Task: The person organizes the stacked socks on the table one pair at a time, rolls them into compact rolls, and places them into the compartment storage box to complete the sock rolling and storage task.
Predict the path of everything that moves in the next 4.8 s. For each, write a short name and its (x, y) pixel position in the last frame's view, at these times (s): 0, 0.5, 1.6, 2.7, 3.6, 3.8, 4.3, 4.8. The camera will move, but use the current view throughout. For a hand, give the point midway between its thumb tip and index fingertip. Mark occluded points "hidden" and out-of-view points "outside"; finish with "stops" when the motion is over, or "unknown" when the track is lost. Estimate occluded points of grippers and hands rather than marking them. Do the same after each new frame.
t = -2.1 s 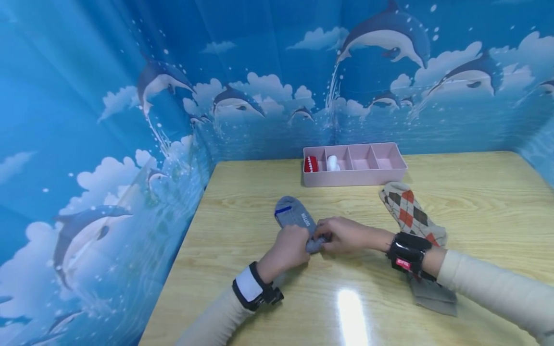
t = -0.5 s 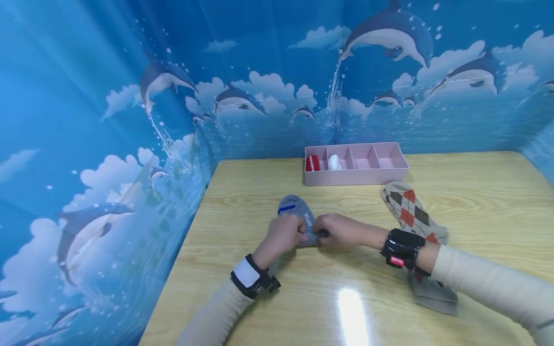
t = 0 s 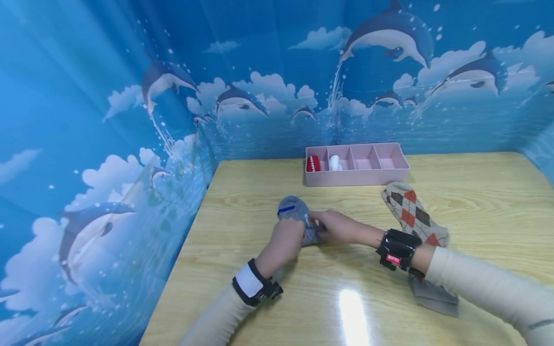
left hand: (299, 240) (296, 238) (296, 235) (300, 220) (301, 223) stops
right hand: (314, 232) (313, 239) (314, 223) (314, 230) (318, 224) (312, 217) (316, 225) (318, 221)

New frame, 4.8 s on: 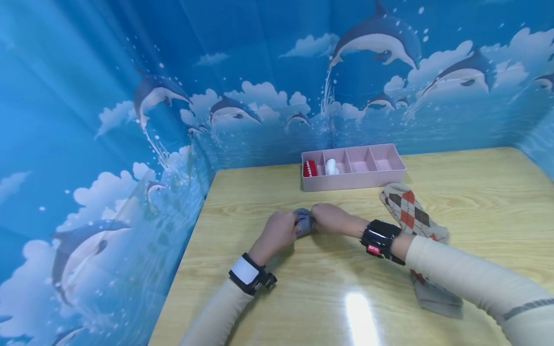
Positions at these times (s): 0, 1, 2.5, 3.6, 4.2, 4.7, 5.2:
gray socks with blue stripe: (303, 222) (303, 222) (317, 220) (349, 205) (359, 146) (358, 147) (358, 157)
left hand: (298, 231) (299, 220) (307, 222) (342, 194) (307, 163) (301, 165) (301, 166)
right hand: (316, 226) (311, 224) (320, 226) (339, 195) (354, 134) (357, 148) (357, 159)

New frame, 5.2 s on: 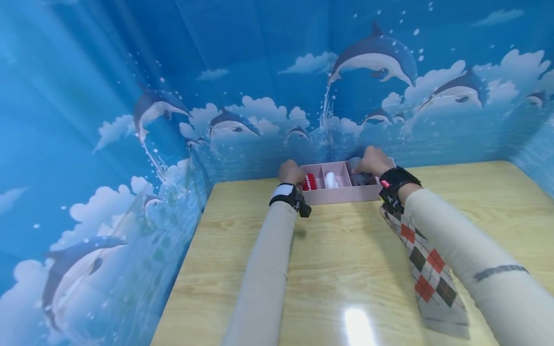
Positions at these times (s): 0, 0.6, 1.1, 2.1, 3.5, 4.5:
beige argyle socks: (426, 264) (426, 264) (426, 264) (426, 264) (442, 261) (442, 257)
left hand: (300, 178) (301, 177) (300, 176) (300, 178) (429, 315) (427, 303)
right hand: (356, 171) (356, 177) (361, 174) (364, 175) (441, 321) (445, 311)

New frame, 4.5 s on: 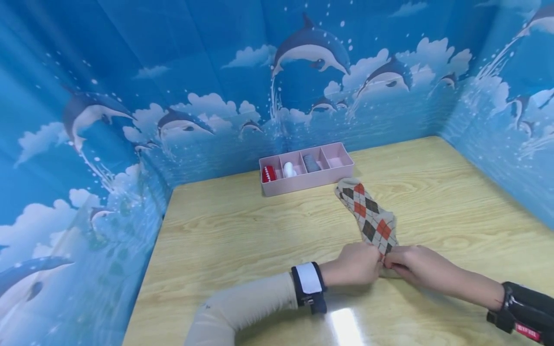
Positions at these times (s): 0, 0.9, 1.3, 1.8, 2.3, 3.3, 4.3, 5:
beige argyle socks: (376, 225) (375, 222) (373, 218) (369, 212) (370, 212) (367, 209) (370, 215) (368, 215)
left hand: (375, 269) (374, 270) (375, 265) (374, 253) (377, 258) (373, 247) (374, 252) (372, 251)
right hand: (389, 272) (387, 261) (383, 267) (384, 255) (385, 256) (380, 239) (384, 246) (386, 247)

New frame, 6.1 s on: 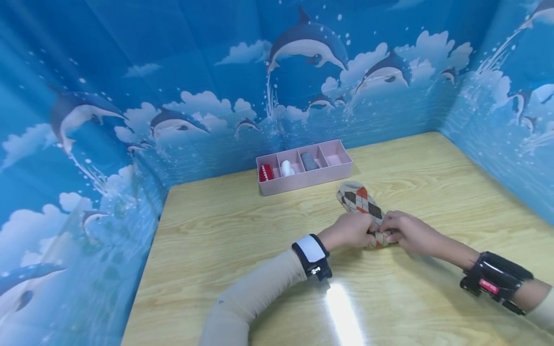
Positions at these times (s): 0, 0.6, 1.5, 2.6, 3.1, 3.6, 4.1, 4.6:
right hand: (382, 236) (383, 231) (375, 230) (381, 234) (378, 229) (377, 225) (376, 226) (372, 223)

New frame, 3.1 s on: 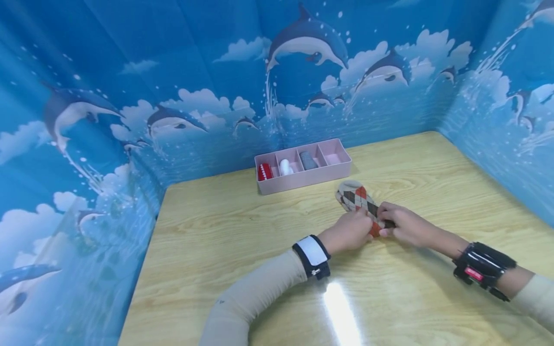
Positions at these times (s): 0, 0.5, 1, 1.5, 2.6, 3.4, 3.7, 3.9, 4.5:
left hand: (370, 234) (367, 230) (368, 232) (365, 233) (361, 226) (356, 217) stops
right hand: (377, 229) (376, 225) (375, 226) (371, 223) (367, 221) (366, 214) (367, 213) (367, 214) (364, 216)

